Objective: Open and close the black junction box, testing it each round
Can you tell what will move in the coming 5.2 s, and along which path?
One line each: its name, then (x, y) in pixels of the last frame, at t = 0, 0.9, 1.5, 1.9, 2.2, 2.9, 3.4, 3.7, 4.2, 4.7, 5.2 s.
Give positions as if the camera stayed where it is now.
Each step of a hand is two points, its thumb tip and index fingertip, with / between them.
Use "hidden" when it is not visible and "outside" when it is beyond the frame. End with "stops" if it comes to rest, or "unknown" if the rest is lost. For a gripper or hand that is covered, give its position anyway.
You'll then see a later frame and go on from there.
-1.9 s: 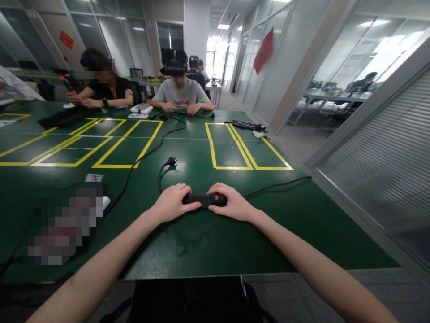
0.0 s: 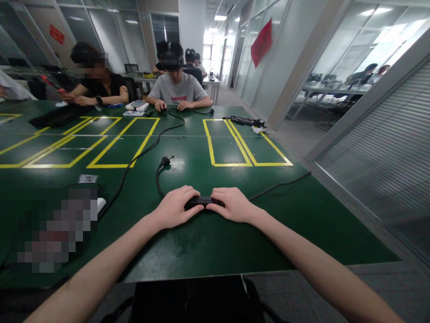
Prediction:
black junction box with circuit board and power cord: (204, 204) (204, 206) (204, 205) (224, 173) (273, 141) (266, 158) (267, 156) (270, 156) (271, 158) (277, 158) (222, 179)
black plastic junction box lid: (204, 200) (205, 202) (202, 202) (221, 171) (275, 138) (265, 155) (266, 155) hidden hidden hidden hidden
left hand: (202, 207)/(200, 201) (191, 204)/(202, 198) (196, 206)/(197, 201) (201, 203)/(207, 188) (203, 206)/(205, 203) (202, 207)/(204, 205) (202, 206)/(204, 204) (201, 205)/(203, 205) (202, 206)/(204, 204) (202, 205)/(203, 205) (204, 206)/(208, 192)
right hand: (204, 206)/(214, 207) (204, 207)/(218, 210) (206, 213)/(200, 202) (225, 172)/(230, 176) (276, 135)/(280, 144) (261, 159)/(264, 156) (264, 159)/(268, 156) (272, 154)/(272, 154) (265, 157)/(269, 157) (270, 157)/(276, 155) (217, 184)/(217, 176)

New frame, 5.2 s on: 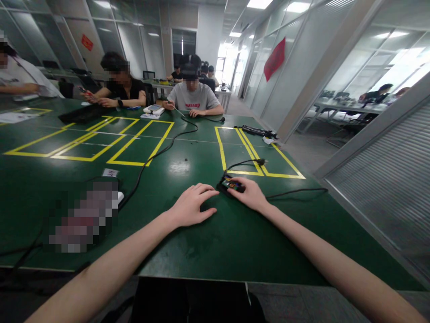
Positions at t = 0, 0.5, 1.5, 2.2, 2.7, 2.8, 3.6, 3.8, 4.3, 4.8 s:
black junction box with circuit board and power cord: (232, 186) (214, 208) (214, 203) (212, 195) (212, 210) (213, 211) (213, 209) stops
left hand: (215, 210)/(220, 197) (214, 214)/(213, 204) (206, 201)/(210, 199) (204, 192)/(204, 194) (204, 204)/(202, 209) (204, 206)/(203, 211) (204, 206)/(200, 211) (204, 205)/(198, 211) (205, 205)/(198, 212) (200, 205)/(198, 209)
right hand: (228, 190)/(228, 182) (215, 215)/(211, 205) (218, 208)/(215, 201) (225, 193)/(227, 196) (225, 210)/(225, 211) (225, 210)/(225, 212) (224, 209)/(222, 208) (224, 209)/(227, 213) (218, 218)/(225, 213) (224, 207)/(225, 212)

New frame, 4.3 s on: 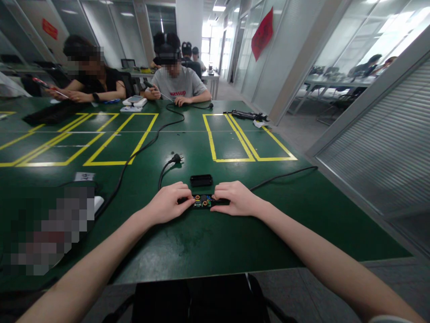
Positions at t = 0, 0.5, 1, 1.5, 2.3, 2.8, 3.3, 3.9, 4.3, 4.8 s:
black plastic junction box lid: (202, 180) (202, 180) (202, 180) (200, 181) (202, 185) (202, 186) (202, 190) (203, 195) (204, 196) (205, 192)
left hand: (194, 199)/(188, 207) (189, 200)/(188, 204) (191, 199)/(188, 204) (199, 200)/(195, 180) (197, 205)/(201, 175) (196, 204)/(200, 181) (199, 202)/(198, 187) (199, 202)/(199, 194) (203, 202)/(204, 194) (203, 192)/(207, 188)
right hand: (210, 210)/(217, 205) (214, 199)/(217, 203) (216, 205)/(220, 207) (212, 185)/(205, 178) (212, 188)/(206, 179) (212, 189)/(206, 180) (212, 190)/(205, 182) (210, 202)/(205, 194) stops

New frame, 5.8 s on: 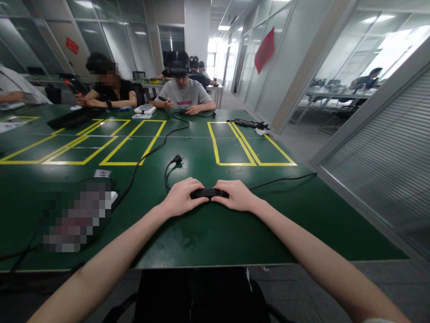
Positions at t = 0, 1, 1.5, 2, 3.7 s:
black junction box with circuit board and power cord: (209, 194) (212, 192) (210, 192) (214, 202) (274, 159)
black plastic junction box lid: (209, 191) (212, 190) (210, 190) (214, 200) (274, 157)
left hand: (207, 199)/(204, 194) (201, 194)/(210, 178) (209, 197)/(208, 184) (215, 209)/(208, 200) (206, 199)/(209, 196)
right hand: (210, 200)/(214, 197) (214, 189)/(224, 197) (212, 197)/(210, 189) (215, 202)/(215, 200) (270, 160)/(274, 158)

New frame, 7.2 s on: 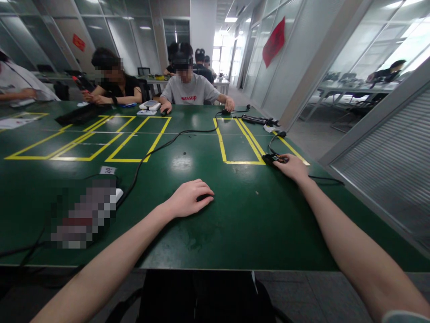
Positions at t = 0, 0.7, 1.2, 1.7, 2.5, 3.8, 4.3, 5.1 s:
black junction box with circuit board and power cord: (279, 160) (215, 196) (215, 192) (213, 190) (214, 188) (212, 191) (212, 191) (210, 187)
left hand: (212, 198)/(214, 198) (213, 204)/(213, 192) (211, 202)/(215, 180) (210, 202)/(211, 176) (208, 191)/(209, 185) (200, 187)/(202, 189) (201, 190)/(202, 193) (197, 188)/(202, 188)
right hand: (270, 163)/(275, 159) (213, 201)/(209, 194) (213, 194)/(209, 182) (210, 194)/(205, 176) (211, 195)/(207, 182) (222, 187)/(222, 191) (223, 188)/(222, 190) (219, 192)/(220, 189)

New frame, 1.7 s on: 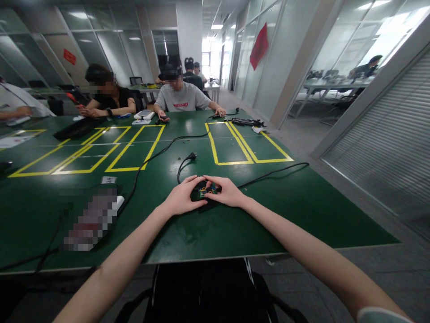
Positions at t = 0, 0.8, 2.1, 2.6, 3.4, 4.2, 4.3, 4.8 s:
left hand: (205, 203)/(205, 179) (203, 192)/(204, 186) (195, 190)/(197, 191) (196, 192)/(198, 194) (193, 190)/(197, 190) (199, 191)/(197, 178) stops
right hand: (205, 195)/(200, 179) (206, 196)/(201, 184) (215, 188)/(215, 191) (216, 189)/(216, 190) (213, 193)/(214, 190) (212, 179)/(208, 178) stops

